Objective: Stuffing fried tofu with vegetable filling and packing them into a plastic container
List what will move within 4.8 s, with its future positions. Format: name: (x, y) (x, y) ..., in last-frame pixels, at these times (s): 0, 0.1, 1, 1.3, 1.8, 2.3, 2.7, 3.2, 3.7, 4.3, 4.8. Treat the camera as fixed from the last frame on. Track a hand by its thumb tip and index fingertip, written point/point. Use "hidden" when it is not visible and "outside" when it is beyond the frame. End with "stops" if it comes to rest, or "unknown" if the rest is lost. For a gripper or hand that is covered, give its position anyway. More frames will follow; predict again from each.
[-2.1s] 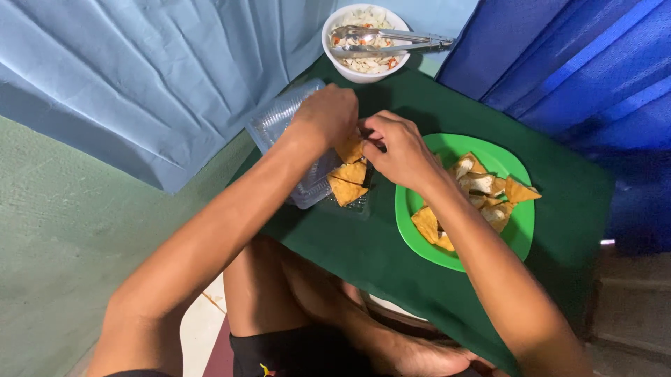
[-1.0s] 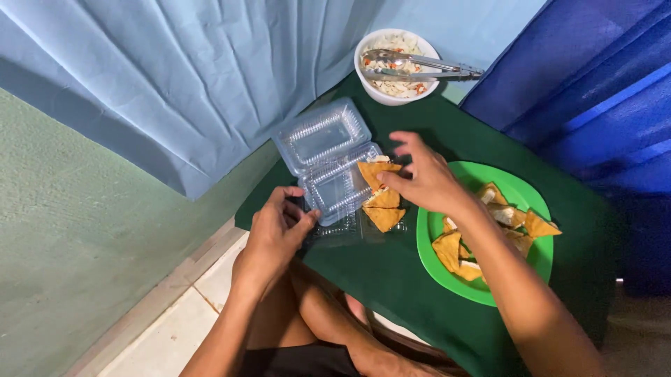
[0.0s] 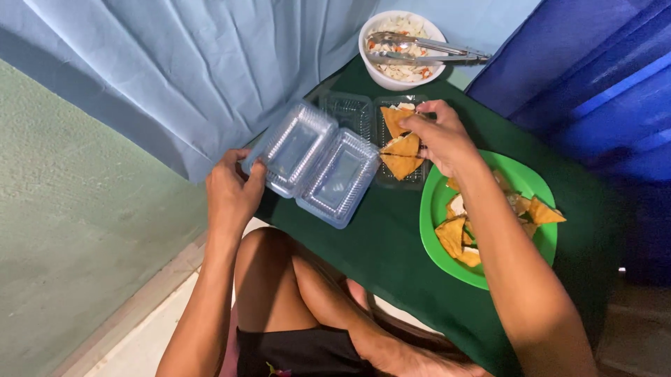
stack of clear plastic clamshell containers: (317, 164) (312, 169) (300, 167) (303, 164) (307, 156) (312, 153) (319, 157) (313, 160) stops
single clear plastic clamshell container: (374, 139) (373, 139) (383, 127) (395, 126) (395, 122) (396, 123) (389, 130) (390, 134) (382, 135) (323, 155) (350, 163)
stuffed fried tofu triangle: (396, 118) (394, 117) (409, 107) (414, 106) (422, 100) (428, 98) (419, 98) (422, 102) (414, 106) (347, 132) (364, 138)
stuffed fried tofu triangle: (403, 146) (402, 144) (414, 137) (419, 138) (428, 132) (433, 131) (423, 132) (431, 136) (423, 140) (353, 157) (372, 163)
stuffed fried tofu triangle: (401, 165) (400, 164) (408, 157) (413, 157) (420, 153) (425, 153) (417, 154) (425, 160) (418, 164) (354, 177) (375, 182)
left hand: (258, 166)/(253, 158) (253, 175)/(247, 171) (246, 195)/(241, 198) (246, 193)/(240, 196) (249, 186)/(243, 189) (257, 181)/(251, 184) (270, 171)/(243, 152) (343, 124)/(333, 104) (331, 130)/(325, 113) (272, 145)/(266, 125) (319, 129)/(316, 98)
right hand: (397, 120)/(415, 107) (399, 119)/(417, 106) (417, 106)/(428, 97) (422, 106)/(434, 96) (430, 102)/(442, 90) (438, 100)/(450, 88) (428, 98)/(441, 84) (431, 103)/(439, 89) (420, 109)/(428, 89) (349, 137)/(369, 109) (370, 147)/(373, 131)

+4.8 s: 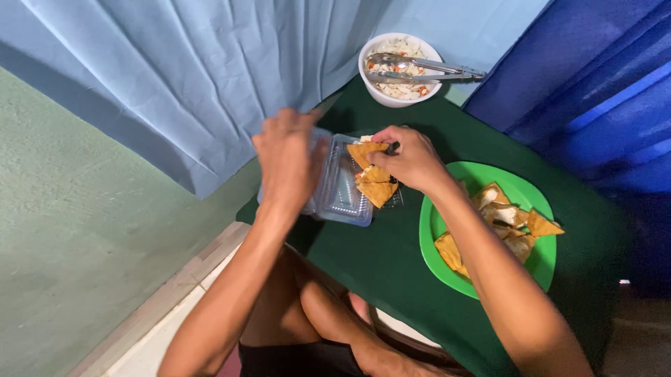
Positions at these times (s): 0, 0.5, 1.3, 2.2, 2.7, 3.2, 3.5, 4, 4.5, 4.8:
single clear plastic clamshell container: (353, 175) (365, 187) (361, 191) (363, 184) stops
stuffed fried tofu triangle: (366, 152) (379, 154) (383, 163) (365, 147) (321, 156) (332, 157) (334, 157) (327, 159) (339, 157) (340, 154)
stuffed fried tofu triangle: (374, 175) (379, 179) (382, 184) (382, 183) (382, 183) (382, 183) (382, 183) (382, 183) (389, 177) (385, 176)
left hand: (324, 144)/(321, 115) (364, 160)/(366, 143) (364, 171)/(366, 161) (311, 163)/(309, 131) (322, 169)/(318, 143) (327, 169)/(323, 148) (328, 169)/(325, 151) (325, 171)/(324, 144) (331, 167)/(330, 147) (331, 166)/(329, 145)
right hand: (372, 160)/(374, 145) (374, 164)/(380, 141) (381, 170)/(385, 157) (380, 151)/(378, 139) (333, 158)/(332, 152) (389, 155)/(383, 156) (377, 148)/(375, 150) (341, 151)/(338, 155) (401, 180)/(387, 169) (400, 181)/(396, 172)

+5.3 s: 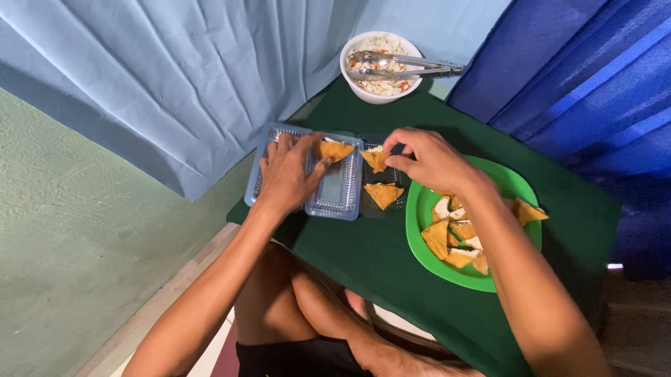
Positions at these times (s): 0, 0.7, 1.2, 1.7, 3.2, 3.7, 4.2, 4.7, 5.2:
stuffed fried tofu triangle: (374, 158) (342, 184) (350, 183) (347, 185) (347, 183) (347, 187) stops
left hand: (326, 164)/(321, 137) (333, 174)/(336, 162) (343, 177)/(345, 162) (341, 179)/(343, 164) (342, 193)/(343, 165) (335, 197)/(338, 181) (336, 194)/(335, 174) (337, 192)/(340, 180) (337, 196)/(335, 165)
right hand: (395, 166)/(391, 157) (353, 181)/(348, 179) (402, 187)/(391, 178) (392, 184)/(385, 176) (390, 181)/(403, 180) (348, 175)/(357, 174) (356, 180)/(369, 184) (350, 174)/(345, 176) (346, 174)/(341, 177)

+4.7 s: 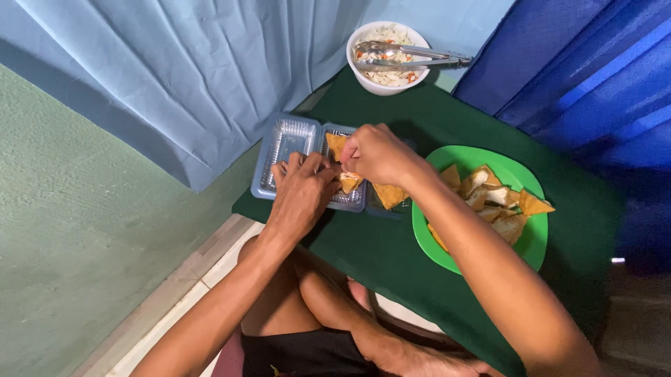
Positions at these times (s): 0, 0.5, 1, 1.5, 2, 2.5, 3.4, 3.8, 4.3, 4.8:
stuffed fried tofu triangle: (350, 181) (346, 182) (349, 181) (348, 170) (346, 171) (345, 170) (347, 173) (346, 171) (351, 170) (355, 165)
stuffed fried tofu triangle: (390, 195) (390, 195) (390, 195) (390, 195) (390, 195) (390, 195) (390, 195) (390, 195) (392, 189) (391, 178)
left hand: (338, 185)/(341, 174) (338, 189)/(336, 159) (339, 186)/(341, 171) (336, 174)/(339, 165) (337, 178)/(340, 159) (339, 177)/(333, 168) (336, 174)/(336, 170) (333, 166)/(333, 162) (333, 159)/(339, 155) (326, 158)/(325, 155)
right hand: (352, 168)/(346, 169) (348, 168)/(342, 171) (350, 195)/(352, 179) (358, 181)/(342, 160) (352, 182)/(342, 170) (346, 166)/(345, 170) (354, 173)/(348, 165) (354, 167)/(351, 164) (389, 202)/(393, 167) (394, 196)/(392, 170)

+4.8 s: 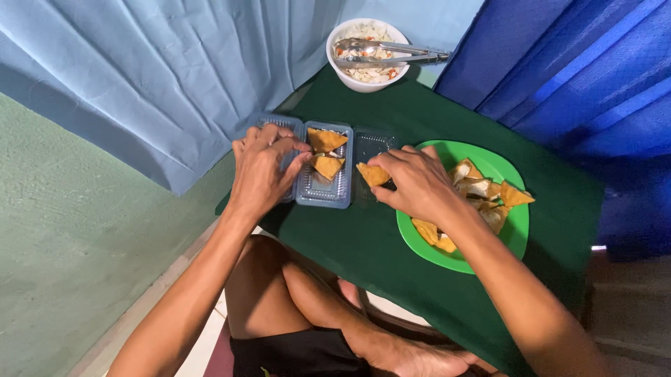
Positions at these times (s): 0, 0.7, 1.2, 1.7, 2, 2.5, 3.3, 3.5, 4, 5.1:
single clear plastic clamshell container: (351, 168) (351, 168) (351, 168) (351, 168) (351, 168) (351, 168) (351, 168) (351, 168) (360, 170) (367, 158)
stuffed fried tofu triangle: (327, 165) (327, 165) (327, 165) (327, 165) (327, 165) (328, 166) (331, 162) (331, 162) (331, 162) (340, 159)
stuffed fried tofu triangle: (373, 175) (328, 180) (333, 182) (334, 181) (328, 181) (327, 185) (330, 183) (330, 183) (330, 183) (342, 182)
green plate of fried tofu: (462, 207) (462, 207) (462, 207) (462, 207) (462, 207) (462, 207) (464, 208) (477, 217) (497, 233) (497, 233)
left hand: (307, 157)/(307, 154) (312, 167)/(312, 164) (323, 179)/(327, 160) (334, 198)/(333, 162) (323, 197)/(320, 163) (321, 198)/(320, 166) (279, 160)/(257, 134) (291, 160)/(275, 141) (312, 164)/(289, 147) (312, 136)/(316, 113)
right hand: (378, 192)/(375, 167) (329, 197)/(324, 175) (397, 149)/(383, 144) (381, 167)/(384, 171) (338, 172)/(329, 162) (333, 184)/(321, 158) (402, 153)/(392, 131) (414, 160)/(406, 137) (396, 160)/(408, 141) (403, 132)/(393, 128)

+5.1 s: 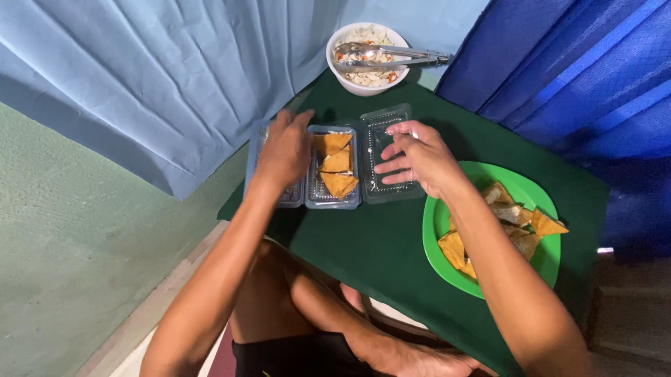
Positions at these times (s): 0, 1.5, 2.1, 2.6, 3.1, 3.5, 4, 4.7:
single clear plastic clamshell container: (363, 160) (444, 128) (476, 102) (477, 85) (467, 76) (466, 74) (463, 76) (469, 72)
stuffed fried tofu triangle: (333, 142) (409, 122) (443, 116) (445, 102) (436, 92) (434, 89) (433, 87) (438, 85)
stuffed fried tofu triangle: (337, 161) (414, 140) (456, 130) (458, 115) (449, 104) (447, 100) (446, 95) (452, 92)
stuffed fried tofu triangle: (339, 184) (423, 157) (474, 138) (474, 123) (463, 111) (460, 107) (465, 94) (471, 93)
left hand: (309, 139)/(312, 116) (398, 111)/(396, 117) (411, 114)/(420, 123) (417, 105)/(420, 112) (411, 106)/(412, 110) (405, 98)/(403, 102) (404, 99)/(402, 102) (408, 103)/(402, 106)
right hand: (399, 134)/(390, 130) (467, 100)/(463, 94) (493, 78)/(487, 74) (489, 62)/(484, 58) (476, 60)/(474, 44) (477, 88)/(473, 79) (446, 120)/(449, 123) (439, 115)/(444, 115)

